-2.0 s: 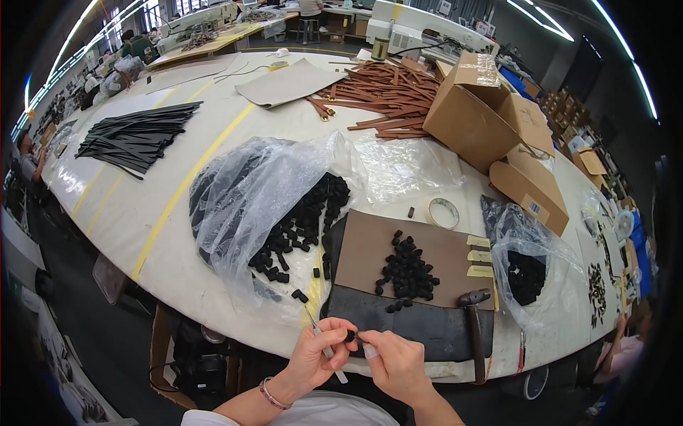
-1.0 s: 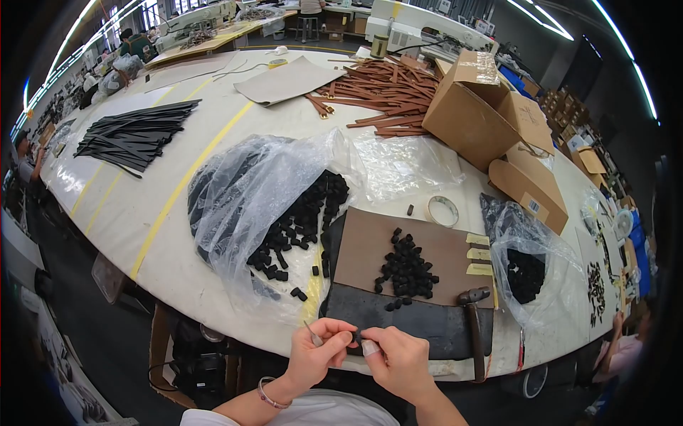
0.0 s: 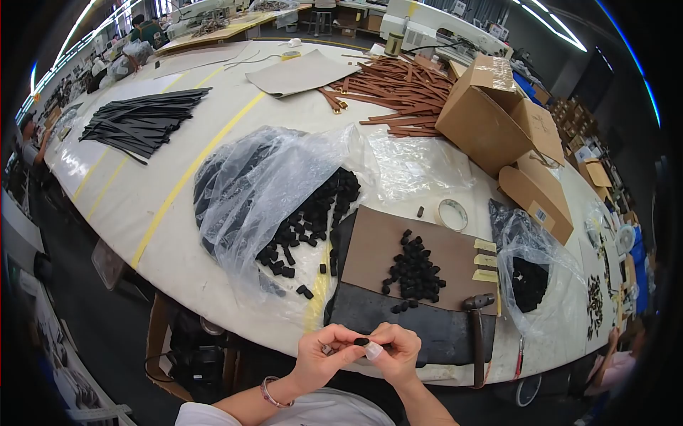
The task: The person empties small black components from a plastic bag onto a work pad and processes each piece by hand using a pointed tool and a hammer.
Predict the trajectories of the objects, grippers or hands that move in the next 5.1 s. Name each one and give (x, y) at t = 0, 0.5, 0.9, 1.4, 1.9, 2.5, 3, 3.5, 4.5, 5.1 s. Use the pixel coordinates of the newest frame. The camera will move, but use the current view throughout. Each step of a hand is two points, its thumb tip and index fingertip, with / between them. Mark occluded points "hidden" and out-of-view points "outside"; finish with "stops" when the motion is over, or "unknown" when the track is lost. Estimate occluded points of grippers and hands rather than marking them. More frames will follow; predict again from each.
hammer with wooden handle: (477, 329) (477, 329) (477, 329) (477, 329) (477, 329) (477, 329) (479, 329) (418, 340) (407, 345) (467, 338)
pointed metal tool: (328, 348) (333, 364) (331, 365) (344, 357) (320, 340) (330, 330) (331, 330) (332, 330) (309, 333) (349, 322)
small black loop piece: (361, 342) (360, 350) (361, 353) (360, 348) (372, 324) (372, 323) (373, 323) (373, 324) hidden hidden
left hand: (359, 348)/(361, 339) (362, 354)/(359, 344) (362, 359)/(357, 352) (354, 350)/(355, 344) (343, 339)/(339, 334) (345, 336)/(354, 330) (346, 336)/(353, 331) (347, 336)/(356, 329) (330, 328)/(331, 323) (368, 319)/(366, 313)
right hand: (363, 346)/(367, 340) (368, 353)/(364, 352) (368, 356)/(365, 357) (362, 355)/(363, 342) (379, 327)/(386, 325) (379, 321)/(386, 318) (472, 340)/(488, 329) (417, 359)/(420, 322) (407, 365)/(407, 332) (462, 353)/(471, 324)

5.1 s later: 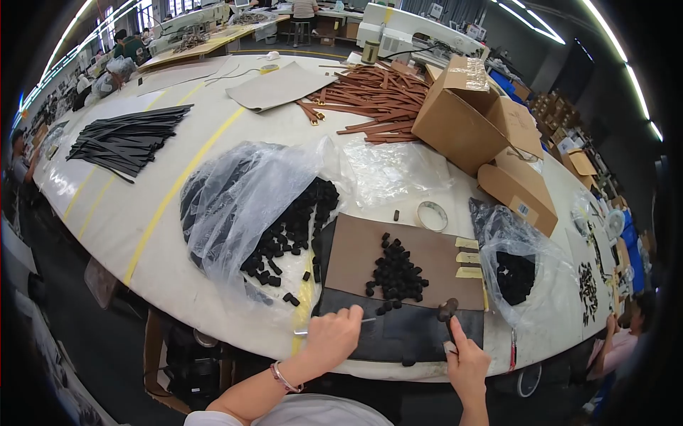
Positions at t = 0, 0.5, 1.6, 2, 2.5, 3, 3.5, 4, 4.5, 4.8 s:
pointed metal tool: (335, 326) (351, 303) (324, 347) (318, 350) (320, 352) (320, 351) (321, 353) (321, 353) (316, 350) (315, 350)
left hand: (354, 322)/(351, 316) (365, 302)/(366, 293) (348, 344)/(345, 335) (345, 345)/(339, 334) (339, 345)/(335, 342) (335, 346)/(338, 339) (340, 347)/(337, 344) (340, 344)/(340, 335) (333, 340)/(338, 331) (334, 340)/(337, 333)
right hand: (450, 349)/(456, 320) (451, 341)/(460, 315) (358, 349)/(360, 336) (356, 350)/(357, 338) (353, 356)/(353, 344) (364, 358)/(359, 344) (356, 357)/(352, 341) (351, 341)/(351, 340) stops

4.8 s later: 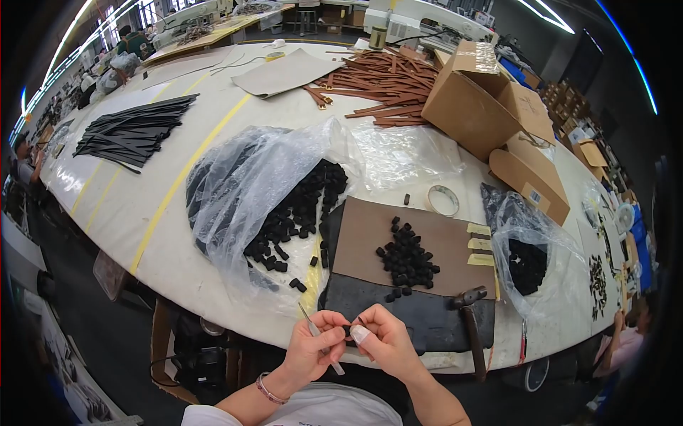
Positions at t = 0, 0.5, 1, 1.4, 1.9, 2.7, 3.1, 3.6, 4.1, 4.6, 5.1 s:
pointed metal tool: (320, 338) (322, 343) (322, 344) (317, 339) (320, 342) (315, 348) (315, 346) (316, 349) (318, 355) (323, 364) (317, 366)
small black loop piece: (348, 330) (344, 328) (344, 328) (346, 330) (344, 330) (351, 340) (350, 340) (350, 340) (349, 342) (351, 347) (347, 348)
left hand: (339, 328)/(343, 320) (331, 323)/(341, 319) (331, 323)/(342, 321) (335, 326)/(341, 323) (333, 324)/(339, 323) (350, 349)/(352, 336) (349, 346)/(351, 336) (351, 349)/(353, 336) (348, 345)/(347, 338) (348, 350)/(344, 344) (343, 351)/(340, 346)
right hand: (355, 330)/(356, 327) (361, 337)/(357, 328) (362, 342)/(356, 327) (364, 343)/(356, 328) (363, 343)/(355, 328) (353, 344)/(356, 342) (351, 342)/(356, 338) (353, 344)/(360, 338) (352, 347)/(356, 340) (356, 350)/(353, 352) (359, 346)/(356, 348)

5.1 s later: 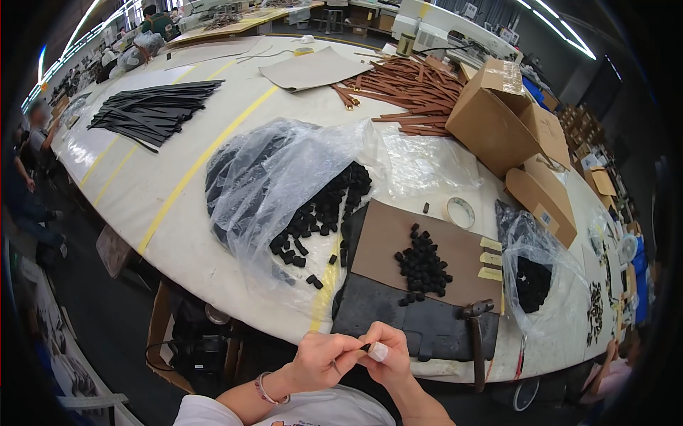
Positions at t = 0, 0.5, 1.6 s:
pointed metal tool: (334, 363) (341, 360) (339, 316)
small black loop piece: (365, 347) (361, 341) (382, 311)
left hand: (362, 350)/(359, 345) (352, 342)/(354, 338) (356, 323)/(361, 320)
right hand: (377, 346)/(372, 348) (367, 350)/(367, 337) (384, 310)/(392, 308)

